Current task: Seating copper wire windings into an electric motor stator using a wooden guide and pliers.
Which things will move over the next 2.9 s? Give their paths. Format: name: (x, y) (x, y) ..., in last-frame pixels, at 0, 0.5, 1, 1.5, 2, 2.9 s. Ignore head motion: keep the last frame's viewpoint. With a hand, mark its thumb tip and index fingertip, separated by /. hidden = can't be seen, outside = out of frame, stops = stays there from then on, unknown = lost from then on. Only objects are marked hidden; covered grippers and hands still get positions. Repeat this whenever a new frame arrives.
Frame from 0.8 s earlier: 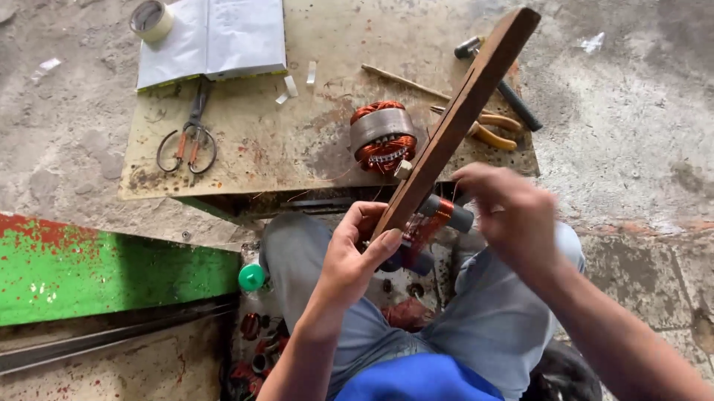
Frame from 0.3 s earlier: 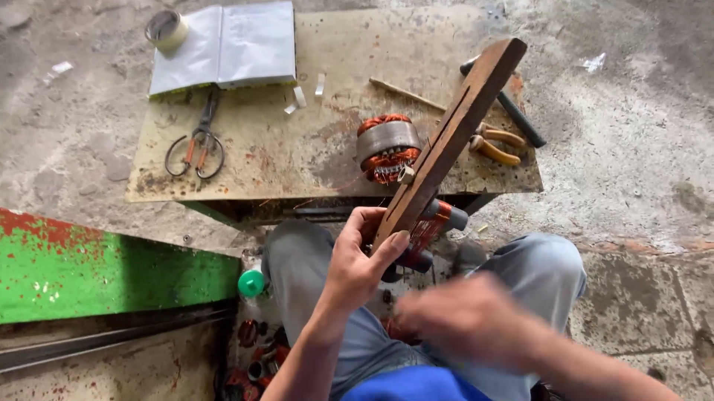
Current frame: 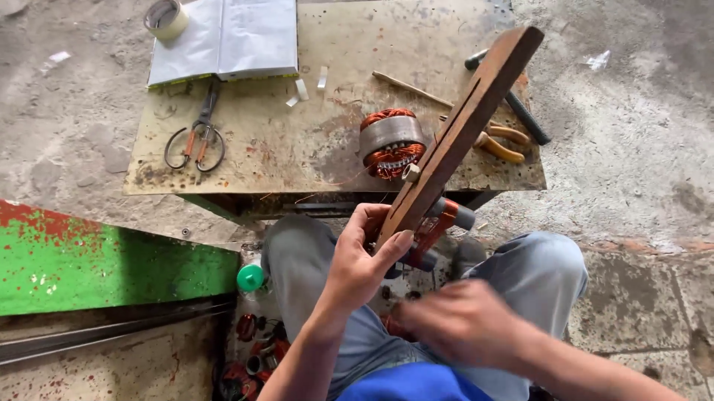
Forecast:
wooden winding guide with grey pegs: (457, 143) (471, 131) (453, 132) (459, 125) (458, 127) (456, 132)
right hand: (434, 298)/(427, 295) (459, 240)/(438, 231) (449, 252)/(435, 246) (433, 259)/(422, 259) (473, 231)/(450, 210) (447, 262)/(433, 252)

